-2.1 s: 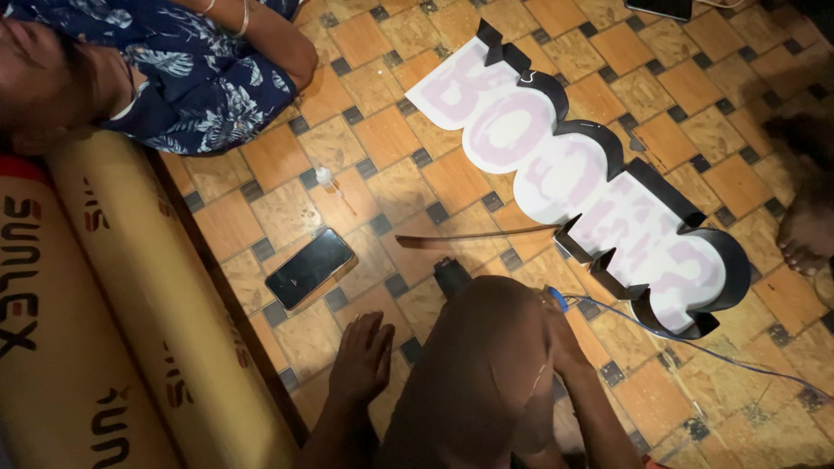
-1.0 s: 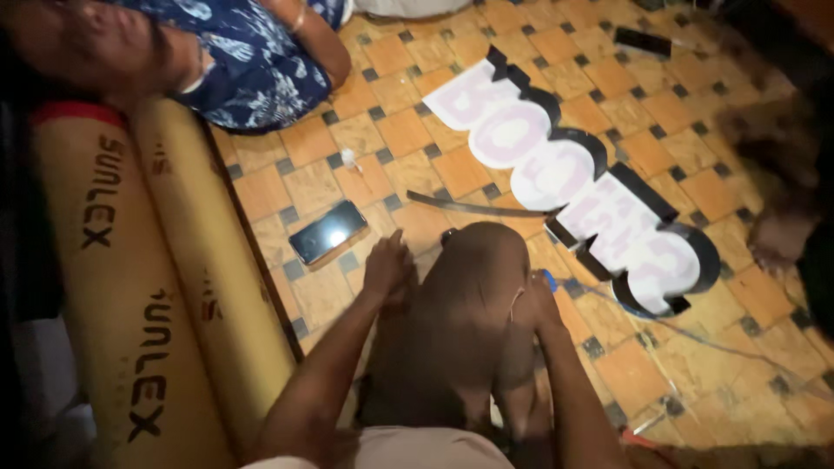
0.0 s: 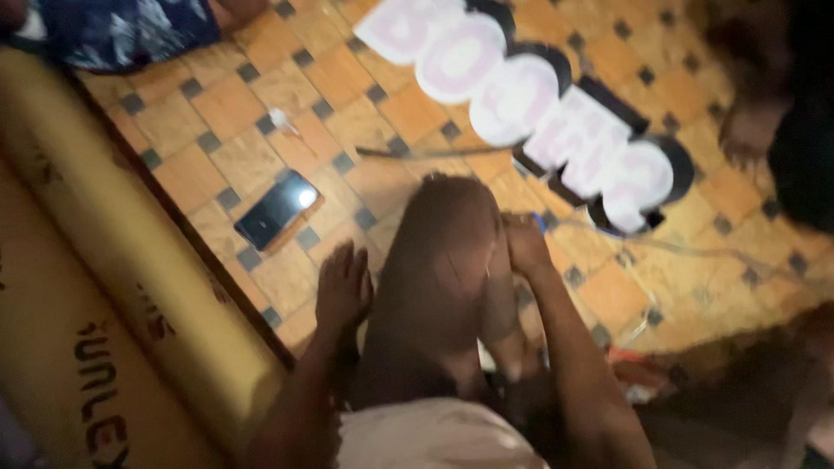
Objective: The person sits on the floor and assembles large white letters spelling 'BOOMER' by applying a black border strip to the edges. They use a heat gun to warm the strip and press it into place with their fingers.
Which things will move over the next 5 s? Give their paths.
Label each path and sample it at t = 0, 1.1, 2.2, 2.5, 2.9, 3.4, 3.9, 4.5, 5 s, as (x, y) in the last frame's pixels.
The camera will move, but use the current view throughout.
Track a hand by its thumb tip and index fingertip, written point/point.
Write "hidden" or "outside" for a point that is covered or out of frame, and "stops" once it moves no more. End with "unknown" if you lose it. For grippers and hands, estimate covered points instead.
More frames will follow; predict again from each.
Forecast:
yellow and blue heat gun: hidden (478, 229) (483, 233) (487, 236) (493, 238) (512, 245) stops
left hand: (364, 273)/(361, 250) (370, 174)/(349, 155) (369, 158)/(352, 132) (375, 140)/(359, 122) (378, 112)/(368, 107) (373, 115)/(353, 116) (370, 122)/(355, 127) (366, 121)/(353, 127) (371, 153)/(356, 142)
right hand: (489, 237)/(489, 223) (494, 231)/(482, 212) (510, 237)/(495, 216) (519, 242)/(501, 219) (526, 252)/(512, 224) (546, 265)/(533, 232) (554, 269)/(541, 239) (554, 270)/(542, 240) (546, 279)/(540, 242)

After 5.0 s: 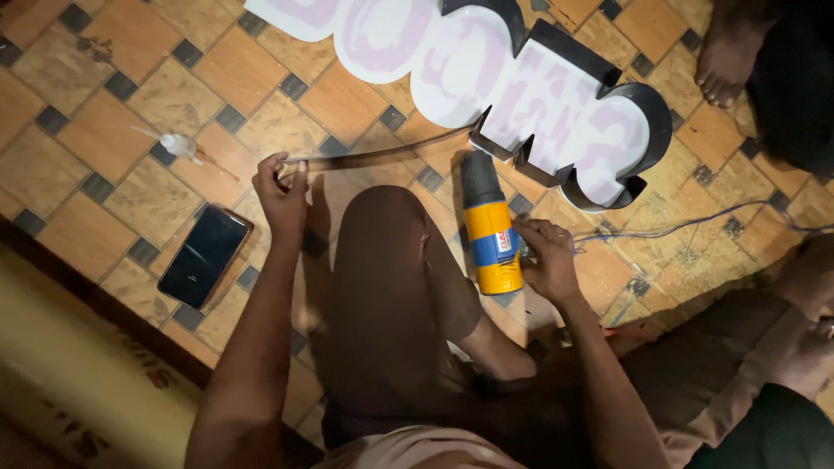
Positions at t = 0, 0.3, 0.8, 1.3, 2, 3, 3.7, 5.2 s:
black border strip: (378, 155) (383, 155) (384, 157) (382, 157) (383, 160) (387, 170) (387, 171) (377, 156)
left hand: (306, 156)/(284, 145) (300, 157)/(286, 151) (298, 166)/(287, 155) (292, 164)/(287, 157) (294, 174)/(293, 171) (303, 204)/(301, 200) (297, 205)/(301, 199) (291, 170)/(276, 157)

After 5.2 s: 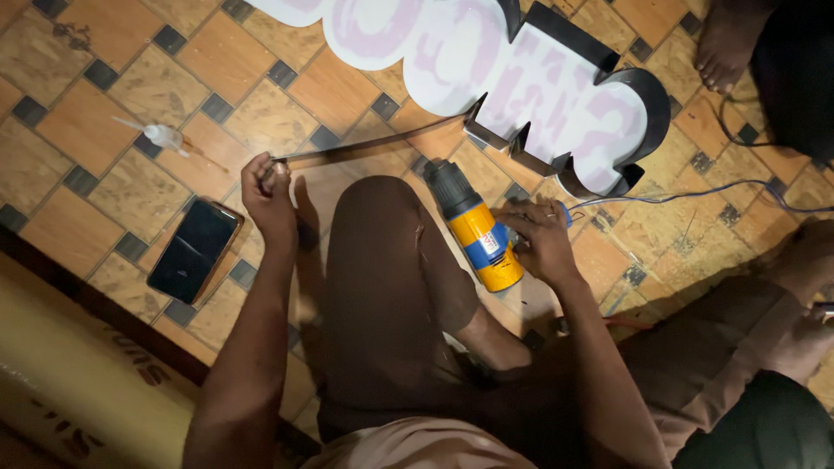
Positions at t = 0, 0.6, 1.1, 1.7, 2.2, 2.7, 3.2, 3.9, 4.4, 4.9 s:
black border strip: (370, 146) (370, 148) (370, 148) (371, 147) (372, 144) (372, 145) (372, 145) (372, 133) (363, 120) (363, 115)
left hand: (282, 161)/(266, 148) (282, 159)/(265, 147) (282, 167)/(269, 159) (281, 167)/(271, 154) (276, 153)/(265, 144) (276, 154)/(267, 146) (276, 154)/(268, 146) (279, 128)/(262, 116) (282, 95)/(259, 79) (286, 97)/(258, 74)
right hand: (518, 249)/(498, 217) (520, 248)/(497, 217) (522, 237)/(519, 203) (509, 241)/(510, 202) (520, 237)/(523, 204) (519, 236)/(523, 205) (519, 234)/(524, 206) (522, 234)/(528, 205) (523, 236)/(528, 207) (534, 235)/(528, 207)

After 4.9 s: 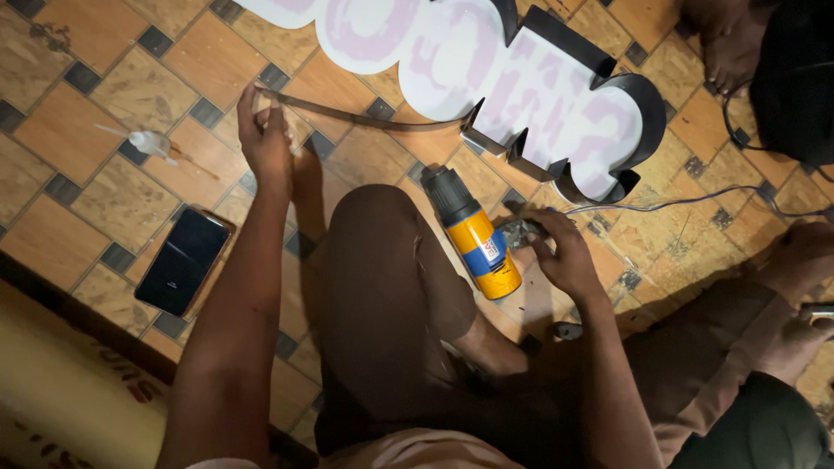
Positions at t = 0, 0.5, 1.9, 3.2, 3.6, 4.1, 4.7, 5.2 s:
black border strip: (357, 119) (358, 105) (361, 81) hidden (389, 81) (388, 81) (388, 82) (358, 92)
left hand: (278, 100)/(248, 76) (283, 61)/(250, 34) (333, 29)/outside unknown
right hand: (530, 240)/(525, 212) (533, 238)/(528, 213) (515, 261)/(496, 224) (517, 263)/(497, 225) (516, 264)/(495, 224) (517, 262)/(496, 223) (513, 252)/(494, 215) (513, 252)/(496, 213)

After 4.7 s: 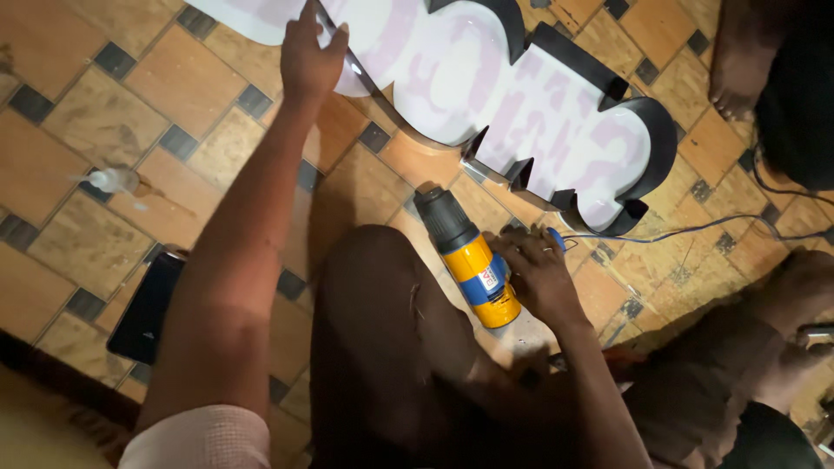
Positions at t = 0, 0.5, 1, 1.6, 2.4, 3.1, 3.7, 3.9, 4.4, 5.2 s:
yellow and blue heat gun: (470, 261) (471, 256) (461, 249) (450, 247) (429, 232) (423, 231) (423, 229) (422, 228) (419, 227) (435, 232)
black border strip: (382, 100) (350, 120) (350, 120) (350, 120) (350, 120) (350, 120) (350, 120) (357, 125) stops
left hand: (354, 17)/outside (307, 254)/(294, 236) (307, 358)/(300, 328) (295, 352)/(295, 329) (288, 218)/(286, 191) (296, 223)/(290, 196) (282, 92)/(266, 87) (281, 49)/(257, 77) (289, 47)/(261, 48) (298, 48)/(260, 34)
right hand: (512, 277)/(494, 240) (512, 278)/(496, 239) (504, 264)/(484, 240) (488, 265)/(472, 238) (469, 247)/(449, 214) (458, 250)/(445, 218) (457, 244)/(444, 214) (457, 246)/(444, 217) (455, 245)/(442, 216) (473, 253)/(460, 221)

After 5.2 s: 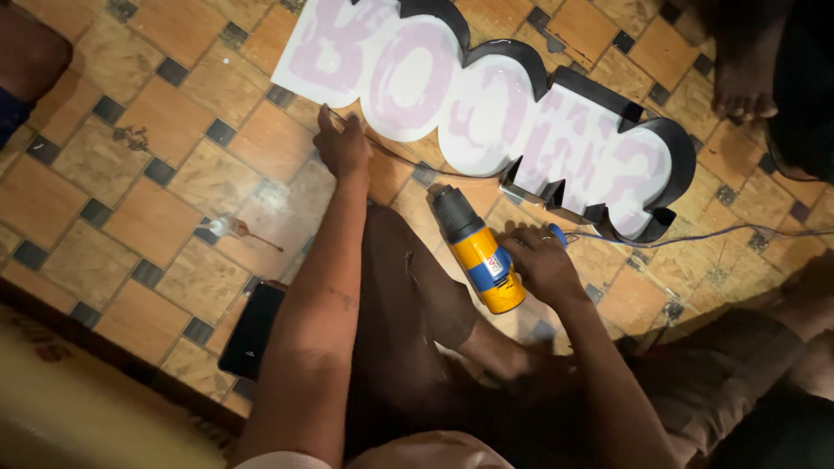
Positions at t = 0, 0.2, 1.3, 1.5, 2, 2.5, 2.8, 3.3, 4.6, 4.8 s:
yellow and blue heat gun: (478, 251) (487, 256) (514, 267) (515, 266) (513, 266) (504, 265) (503, 264) (504, 265) (502, 271) (502, 272)
black border strip: (408, 162) (410, 162) (405, 161) (405, 160) (405, 160) (405, 160) (405, 160) (405, 160) (407, 144) (407, 145)
left hand: (353, 105)/(320, 97) (355, 108)/(320, 95) (337, 117)/(302, 101) (381, 198)/(376, 189) (378, 247)/(369, 210) (378, 248)/(369, 210) (380, 247)/(371, 210) (382, 246)/(374, 210) (352, 73)/(342, 81) (354, 74)/(343, 82)
right hand: (515, 268)/(501, 240) (522, 272)/(508, 245) (546, 294)/(538, 263) (546, 295)/(540, 265) (543, 294)/(536, 264) (534, 299)/(529, 264) (533, 299)/(529, 263) (534, 297)/(528, 263) (536, 303)/(528, 268) (536, 305)/(528, 268)

